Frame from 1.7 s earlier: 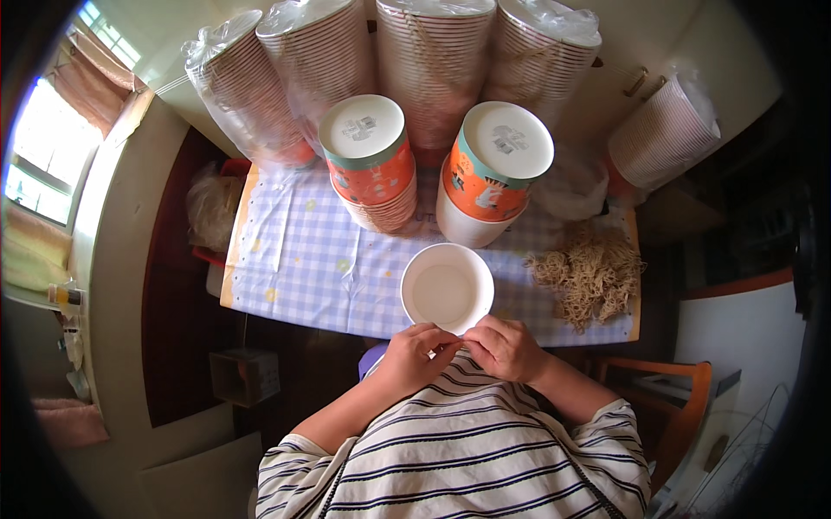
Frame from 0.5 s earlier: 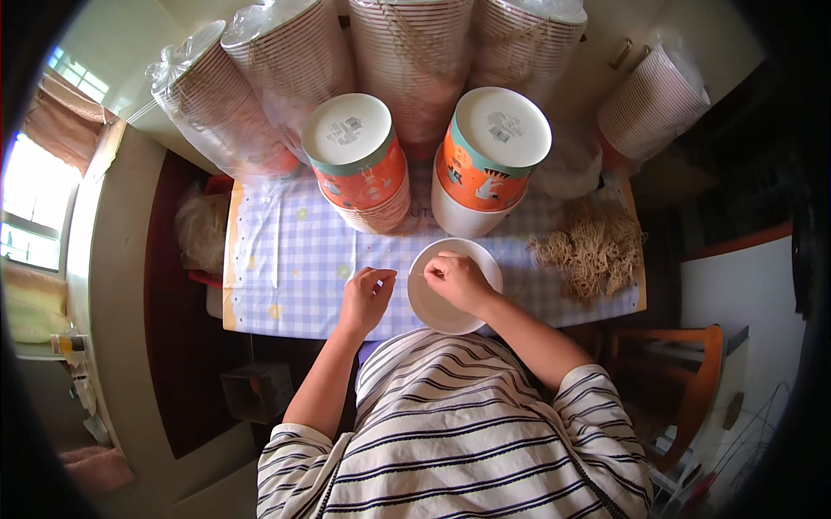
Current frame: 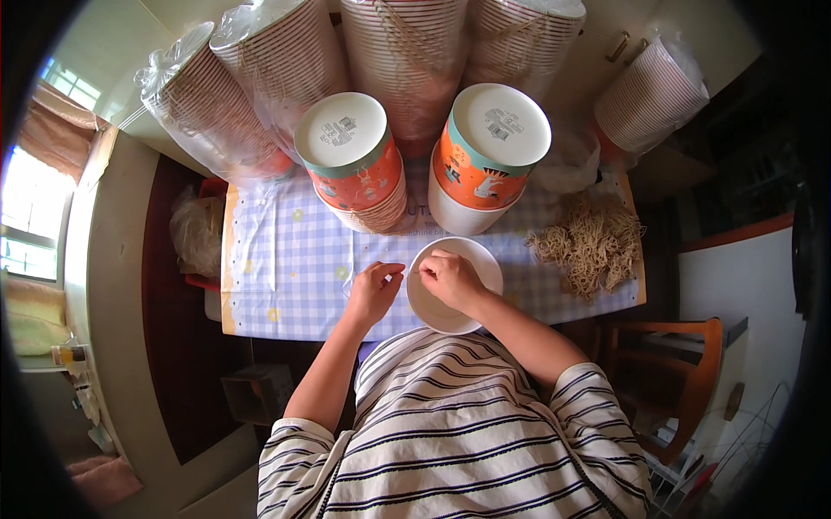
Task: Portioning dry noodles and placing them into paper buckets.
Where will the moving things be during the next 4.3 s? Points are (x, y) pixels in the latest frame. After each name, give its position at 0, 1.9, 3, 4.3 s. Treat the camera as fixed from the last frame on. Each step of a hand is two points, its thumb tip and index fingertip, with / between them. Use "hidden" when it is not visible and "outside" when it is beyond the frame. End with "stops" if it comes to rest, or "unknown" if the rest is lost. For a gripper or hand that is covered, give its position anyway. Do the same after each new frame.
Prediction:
open paper bucket with white interior: (454, 285) (443, 264) (449, 262) (433, 256)
short piece of tan twine: (418, 270) (424, 312) stops
left hand: (399, 276)/(402, 267) (412, 323)/(418, 325) (425, 326)/(427, 328) (417, 316)/(415, 309)
right hand: (424, 273)/(424, 272) (436, 327)/(429, 326) (424, 325)/(429, 320) (430, 317)/(432, 313)

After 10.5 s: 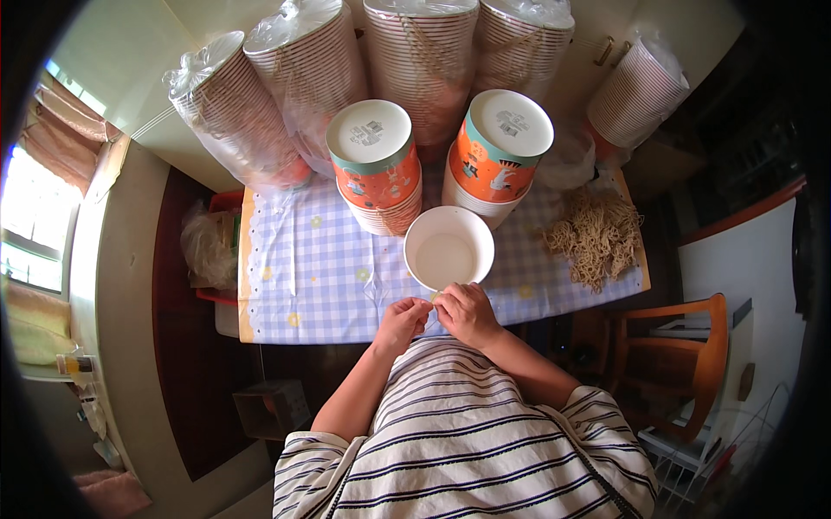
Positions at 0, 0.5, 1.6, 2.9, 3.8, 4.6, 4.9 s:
open paper bucket with white interior: (449, 249) (448, 249) (448, 249) (464, 247) (475, 250) (469, 250) (466, 249)
left hand: (427, 303)/(427, 307) (426, 306)/(428, 308) (431, 324)/(434, 327) (433, 299)/(437, 286) (437, 297)/(441, 289) (441, 296)/(437, 293) (441, 296)/(443, 288)
right hand: (441, 307)/(441, 303) (441, 305)/(444, 302) (434, 318)/(432, 319) (449, 298)/(443, 301) stops

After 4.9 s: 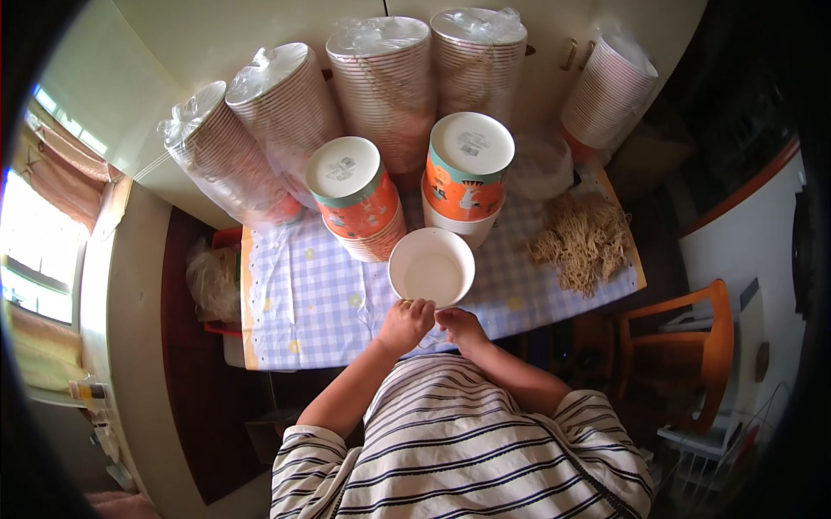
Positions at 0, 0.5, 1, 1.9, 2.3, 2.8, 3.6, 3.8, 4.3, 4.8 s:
short piece of tan twine: (435, 311) (440, 313) (481, 303) (440, 327) (433, 339) (436, 335) (436, 341) (432, 341) (442, 328) (506, 258)
left hand: (429, 315)/(430, 307) (452, 352)/(457, 340) (402, 351)/(406, 361) (423, 333)/(441, 345) (428, 338)/(443, 348) (423, 339)/(438, 348) (429, 347)/(431, 349) (429, 346)/(429, 344) (435, 338)/(433, 336) (414, 253)/(413, 239)
right hand: (438, 312)/(436, 319) (456, 307)/(451, 321) (500, 296)/(496, 305) (437, 343)/(437, 338) (438, 347)/(432, 341) (445, 340)/(421, 329) (441, 348)/(438, 341) (440, 345)/(439, 339) (450, 336)/(448, 331) (505, 235)/(506, 235)

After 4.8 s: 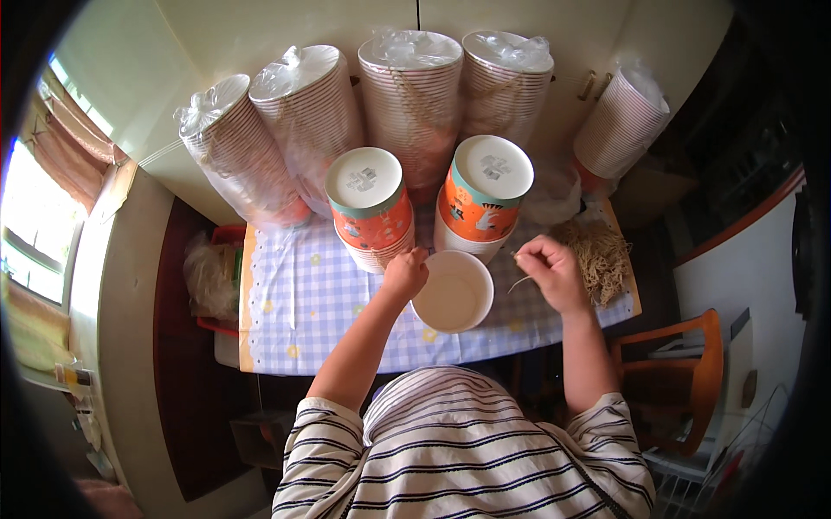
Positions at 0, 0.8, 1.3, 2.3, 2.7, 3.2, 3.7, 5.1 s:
open paper bucket with white interior: (452, 292) (460, 313) (460, 313) (461, 313) (460, 312) (461, 313) (461, 312) (451, 327)
short piece of tan twine: (518, 280) (432, 311) (424, 313) (420, 314) (420, 315) (420, 315) (420, 314) (410, 322)
left hand: (422, 268)/(421, 254) (411, 327)/(412, 320) (412, 320)/(412, 315) (414, 320)/(412, 311) (413, 322)/(413, 313) (413, 322)/(413, 312) (416, 320)/(416, 317) (415, 336)/(419, 335)
right hand: (519, 258)/(520, 258) (433, 314)/(435, 313) (429, 314)/(431, 313) (428, 311)/(430, 311) (428, 312)/(429, 311) (427, 312)/(431, 311) (424, 314)/(425, 311) (412, 324)/(406, 317)

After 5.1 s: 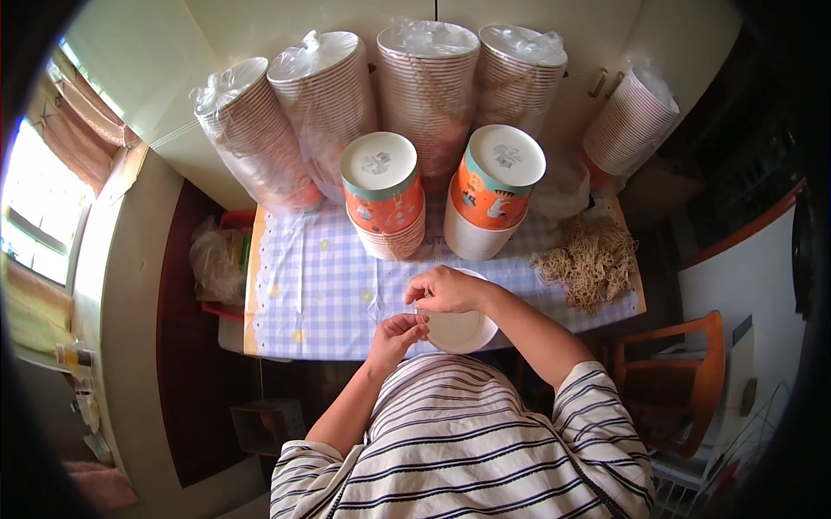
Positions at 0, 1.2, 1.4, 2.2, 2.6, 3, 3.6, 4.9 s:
open paper bucket with white interior: (458, 314) (483, 299) (479, 302) (468, 279) stops
short piece of tan twine: (417, 309) (450, 314) (463, 298) (450, 316) (443, 320) stops
left hand: (422, 323)/(426, 322) (438, 315)/(443, 317) (436, 321)/(438, 322) (440, 320)/(442, 321) (438, 334)/(437, 330) (437, 332)/(434, 329) (435, 332)/(431, 330) (435, 338)/(437, 332)
right hand: (420, 309)/(413, 303) (454, 316)/(456, 312) (455, 328)/(457, 325) (459, 327)/(462, 327) (452, 340)/(454, 334) (447, 333)/(448, 330) (443, 331)/(435, 329) (449, 325)/(440, 324)

